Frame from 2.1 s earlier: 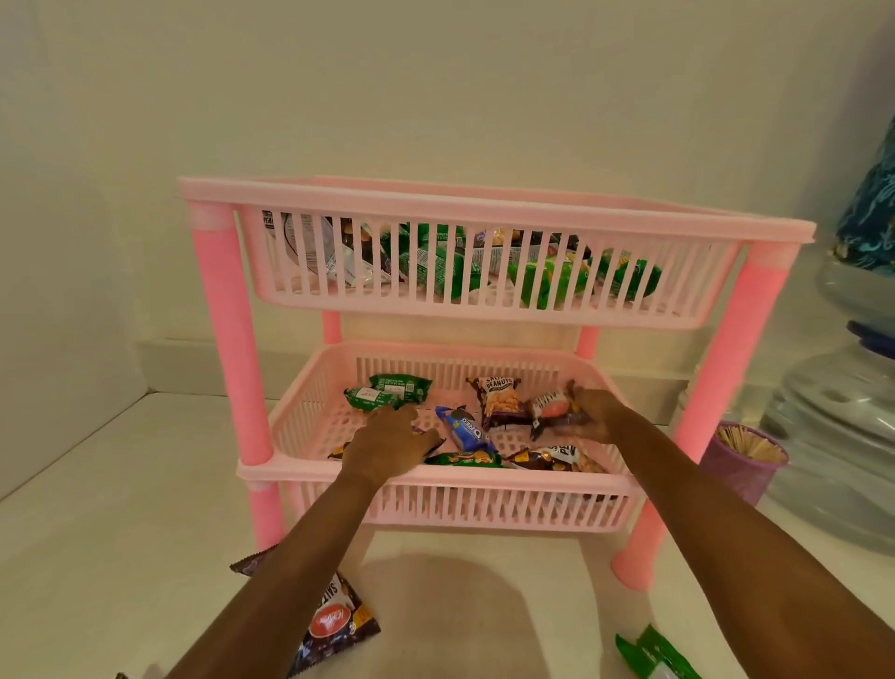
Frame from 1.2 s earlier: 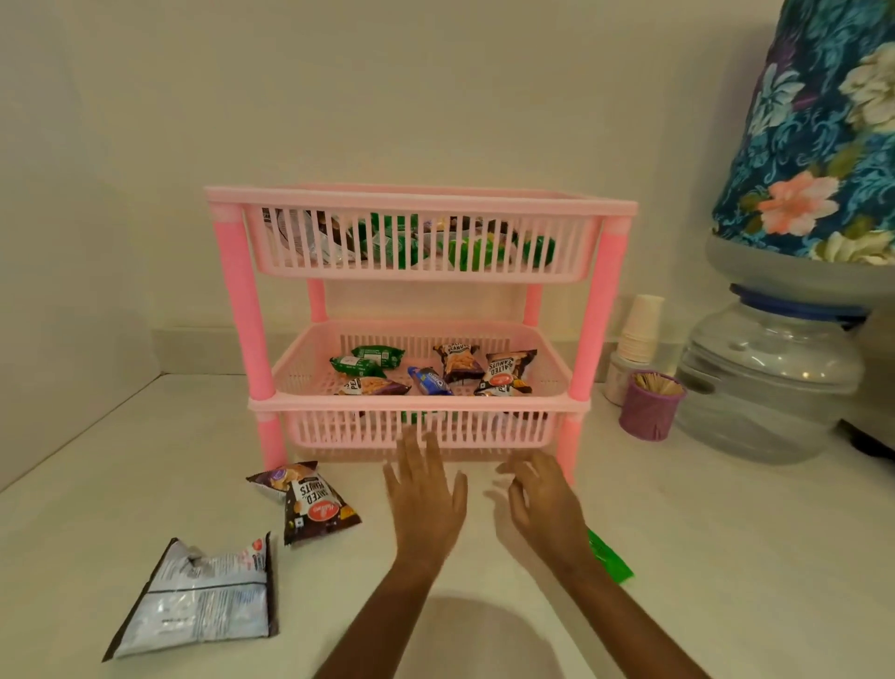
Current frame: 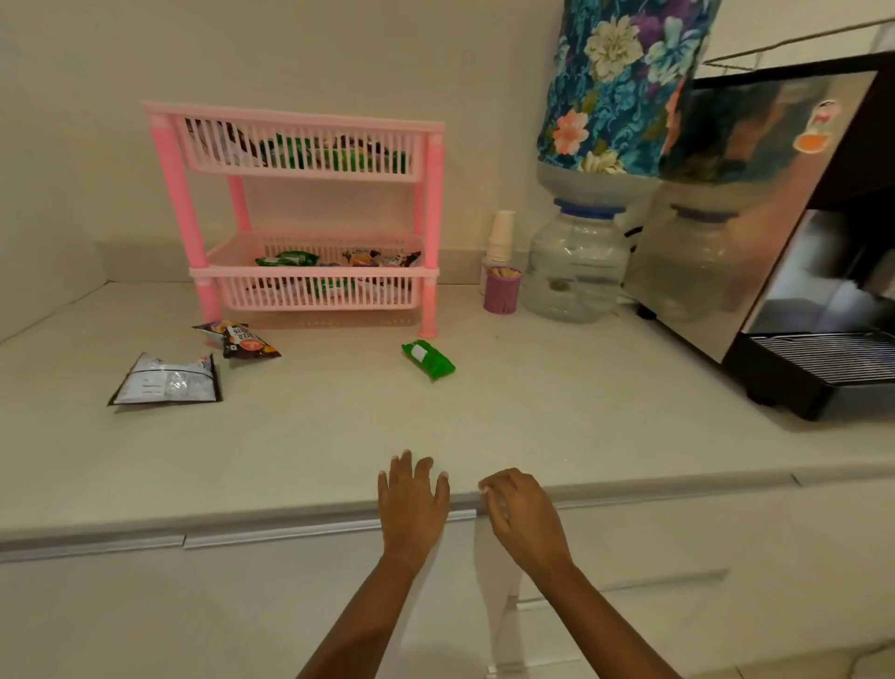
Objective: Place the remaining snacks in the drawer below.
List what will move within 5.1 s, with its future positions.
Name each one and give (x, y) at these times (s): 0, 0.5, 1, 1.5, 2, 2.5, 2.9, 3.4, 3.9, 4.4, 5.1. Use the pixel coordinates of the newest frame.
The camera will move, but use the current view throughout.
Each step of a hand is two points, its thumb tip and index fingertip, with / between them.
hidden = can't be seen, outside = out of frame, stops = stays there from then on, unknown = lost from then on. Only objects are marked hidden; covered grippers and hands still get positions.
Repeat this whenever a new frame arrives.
white drawer with metal handle: (629, 539) (629, 539) (629, 539) (643, 549) (674, 588) (719, 659) outside (631, 576) stops
left hand: (439, 471)/(428, 452) (566, 506)/(589, 514) (567, 482)/(592, 489) (583, 504)/(576, 504) (608, 554)/(604, 551) (642, 634)/(618, 622) outside outside (368, 534)/(378, 541) (313, 428)/(317, 429) (216, 401)/(189, 365)
right hand: (491, 484)/(479, 482) (664, 527)/(644, 523) (730, 480)/(702, 488) (727, 485)/(703, 490) (769, 538)/(764, 545) (838, 611)/(841, 625) (876, 655)/(892, 675) (728, 605)/(716, 590) (495, 483)/(491, 480) (384, 426)/(378, 423) (241, 357)/(253, 340)

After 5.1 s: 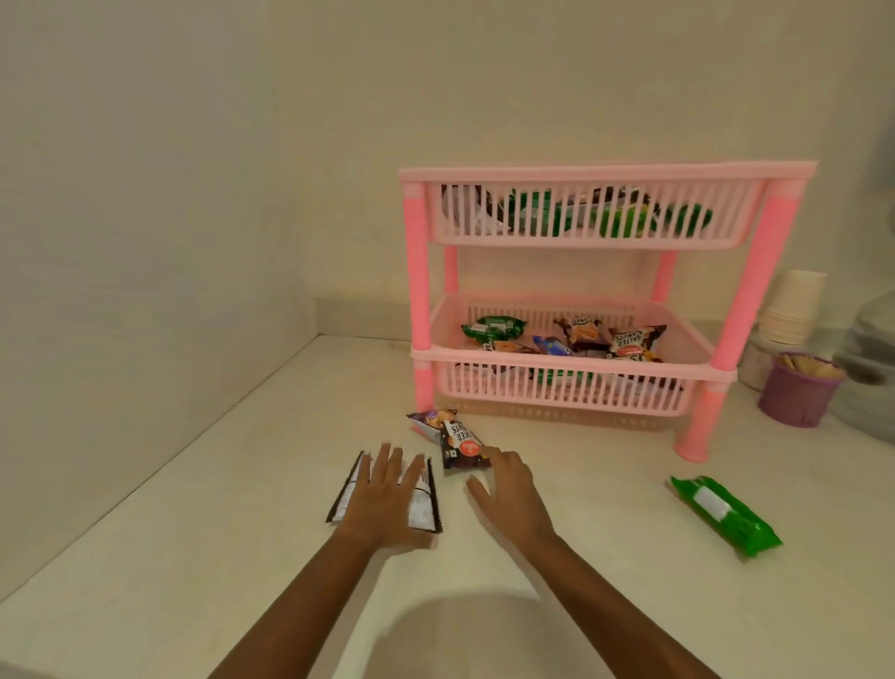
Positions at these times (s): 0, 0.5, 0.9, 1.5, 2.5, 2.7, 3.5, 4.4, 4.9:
dark salted peanuts packet: (454, 440) (443, 431) (490, 436) (784, 479) outside outside outside stops
silver snack packet with black edges: (387, 494) (391, 487) (440, 482) (697, 524) outside outside outside outside outside
left hand: (440, 537)/(405, 470) (422, 531)/(428, 450) (455, 502)/(458, 446) (729, 544)/(735, 473) outside outside outside outside outside
right hand: (469, 476)/(479, 448) (441, 450)/(460, 416) (490, 455)/(504, 428) (776, 505)/(798, 470) outside outside outside outside outside

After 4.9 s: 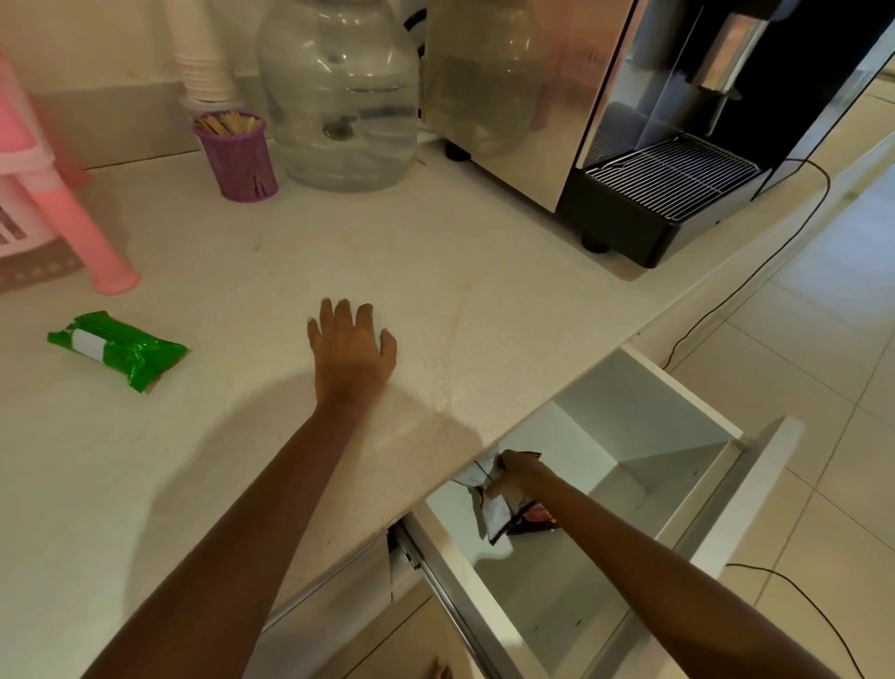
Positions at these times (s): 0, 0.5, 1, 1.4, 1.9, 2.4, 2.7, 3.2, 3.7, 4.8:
green snack packet: (119, 349) (119, 349) (119, 349) (107, 339) (405, 288) (578, 431) (551, 467) (565, 473) stops
white drawer with metal handle: (720, 553) (720, 553) (720, 553) (720, 553) (720, 553) (720, 553) (720, 553) (720, 553) (720, 553) (801, 624)
left hand: (380, 331)/(361, 315) (353, 366)/(362, 349) (91, 346)/(94, 316) (80, 349)/(101, 325) (283, 356)/(287, 324) (427, 356)/(420, 323) (425, 363)/(413, 345) (411, 371)/(406, 365) (460, 447)/(423, 406) (725, 582)/(659, 452)
right hand: (486, 497)/(501, 489) (531, 384)/(528, 378) (171, 376)/(189, 325) (121, 367)/(137, 318) (395, 315)/(432, 265) (583, 427)/(587, 438) (549, 461)/(581, 471) (555, 446)/(569, 448) (588, 426)/(583, 416) (747, 536)/(697, 459)

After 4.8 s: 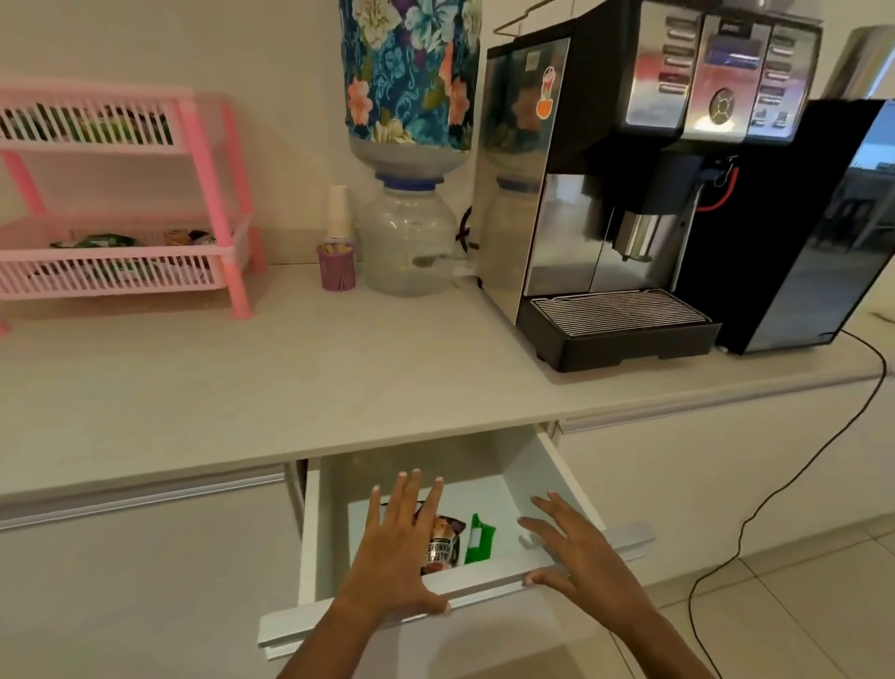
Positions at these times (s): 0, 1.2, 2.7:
white drawer with metal handle: (475, 616) (454, 513) (436, 485)
left hand: (469, 598)/(436, 460) (410, 482)/(391, 419) (398, 445)/(378, 436)
right hand: (511, 576)/(512, 511) (479, 476)/(463, 408) (432, 435)/(442, 398)

